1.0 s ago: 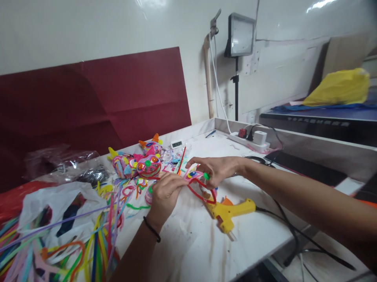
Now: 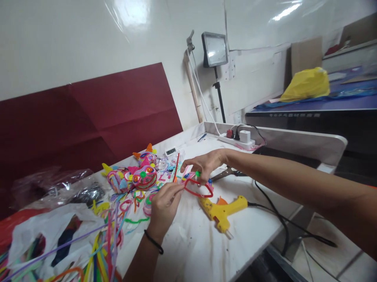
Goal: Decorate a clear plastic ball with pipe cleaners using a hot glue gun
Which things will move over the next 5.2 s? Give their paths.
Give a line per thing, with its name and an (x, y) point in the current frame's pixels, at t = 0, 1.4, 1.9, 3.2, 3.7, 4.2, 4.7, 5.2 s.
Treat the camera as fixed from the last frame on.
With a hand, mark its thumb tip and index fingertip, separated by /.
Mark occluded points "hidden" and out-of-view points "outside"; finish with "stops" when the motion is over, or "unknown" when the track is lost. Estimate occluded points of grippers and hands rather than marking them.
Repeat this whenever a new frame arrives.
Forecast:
decorated clear plastic ball: (196, 179) (194, 176) (189, 184) (188, 184) (180, 175) (167, 175) (166, 175) (174, 177)
red pipe cleaner loop: (198, 189) (191, 183) (189, 193) (187, 195) (180, 189) (164, 188) (163, 187) (171, 188)
left hand: (181, 190)/(186, 188) (176, 181)/(182, 180) (178, 183)/(181, 186) (184, 188)/(177, 180) (175, 186)/(172, 184) (165, 182)/(159, 184) (165, 183)/(155, 179) (171, 184)/(160, 179)
right hand: (204, 189)/(183, 175) (200, 184)/(180, 169) (199, 194)/(178, 174) (198, 193)/(179, 179) (189, 186)/(172, 172) (175, 178)/(176, 159) (170, 177)/(179, 163) (179, 180)/(184, 165)

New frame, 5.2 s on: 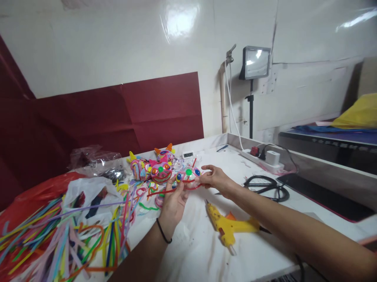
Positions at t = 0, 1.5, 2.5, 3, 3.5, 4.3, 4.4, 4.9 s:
decorated clear plastic ball: (189, 177) (200, 177) stops
red pipe cleaner loop: (184, 186) (198, 185) stops
left hand: (186, 182)/(177, 175) (191, 187)/(187, 181) (195, 190)/(188, 185) stops
right hand: (193, 181)/(200, 169) (204, 179)/(210, 169) (206, 182)/(210, 176) (206, 181)/(210, 175) (208, 182)/(210, 174) stops

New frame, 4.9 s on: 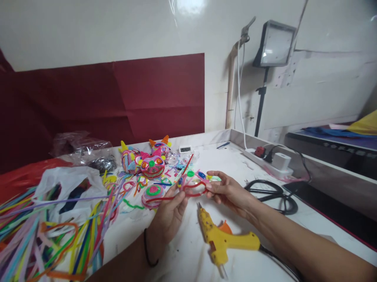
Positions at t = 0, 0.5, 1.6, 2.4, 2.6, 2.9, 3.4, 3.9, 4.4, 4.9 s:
decorated clear plastic ball: (193, 182) (192, 183) (189, 184) (184, 187) (184, 187) (184, 186) (182, 182) (182, 183) (184, 187) (183, 187)
red pipe cleaner loop: (190, 190) (189, 191) (189, 191) (186, 201) (188, 202) (188, 202) (185, 196) (186, 197) (188, 202) (187, 202)
black-handled scissors: (260, 193) (260, 193) (260, 193) (260, 193) (260, 193) (260, 193) (260, 193) (247, 193) (247, 193) (242, 181)
left hand: (184, 194)/(178, 183) (184, 194)/(177, 189) (181, 191)/(174, 178) (189, 197)/(178, 181) (188, 198)/(178, 181) (187, 196)/(177, 181) (186, 192)/(174, 177) (186, 193)/(175, 177) (185, 197)/(178, 181) (185, 196)/(178, 180)
right hand: (204, 186)/(208, 174) (204, 186)/(208, 174) (203, 191)/(206, 178) (189, 198)/(186, 199) (192, 196)/(187, 198) (204, 202)/(199, 205) (256, 219)/(241, 219) (273, 198)/(258, 193) (267, 194)/(249, 182) (243, 189)/(235, 176)

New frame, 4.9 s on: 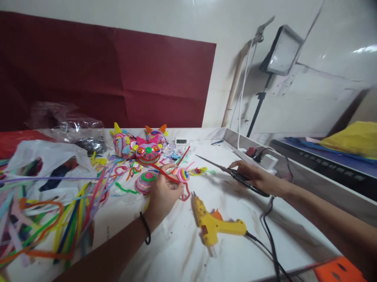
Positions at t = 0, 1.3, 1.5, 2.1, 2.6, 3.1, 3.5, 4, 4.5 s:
black-handled scissors: (237, 175) (226, 188) (226, 187) (203, 183) (198, 185) (198, 182) (223, 186) (231, 184) (232, 180)
left hand: (183, 184)/(177, 168) (185, 187)/(177, 165) (184, 187)/(176, 164) (186, 185)/(178, 164) (186, 187)/(181, 166) (185, 186)/(178, 166) (185, 186)/(177, 162) stops
right hand: (237, 182)/(230, 170) (231, 197)/(220, 182) (230, 195)/(220, 181) (190, 189)/(198, 173) (186, 187)/(195, 173) (188, 186)/(195, 175) (222, 193)/(217, 180) (234, 187)/(226, 178) (236, 181)/(225, 174)

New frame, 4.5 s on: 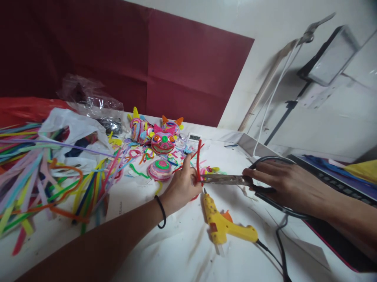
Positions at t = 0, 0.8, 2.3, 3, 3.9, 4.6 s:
decorated clear plastic ball: (202, 172) (202, 173) (202, 173) (195, 164) (204, 164) (205, 153)
red pipe cleaner loop: (198, 186) (198, 188) (196, 192) (196, 180) (201, 170) (203, 159)
black-handled scissors: (250, 183) hidden (248, 173) (231, 178) (267, 178) (267, 178)
short red pipe cleaner piece: hidden hidden (188, 149) (212, 152) stops
left hand: (198, 184)/(196, 153) (199, 184)/(198, 154) (200, 181)/(190, 153) (194, 165)/(185, 152) (193, 165)/(187, 150) (189, 157)/(187, 144)

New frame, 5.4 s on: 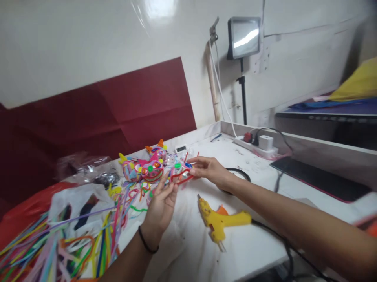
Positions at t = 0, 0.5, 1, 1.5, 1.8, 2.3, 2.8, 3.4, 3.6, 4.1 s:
decorated clear plastic ball: (180, 171) (186, 172) (188, 177) (188, 178) (189, 180) stops
red pipe cleaner loop: (182, 177) (189, 176) (191, 182) stops
left hand: (172, 186)/(165, 171) (181, 185)/(174, 171) (183, 186)/(177, 177) (182, 188)/(179, 177) (181, 191)/(181, 179) (180, 194)/(182, 180) (180, 197)/(184, 182) (180, 196)/(184, 181) (180, 196)/(185, 181) (182, 194)/(186, 179)
right hand: (188, 172)/(186, 163) (197, 171)/(194, 163) (198, 176)/(195, 171) (198, 178)/(196, 174) stops

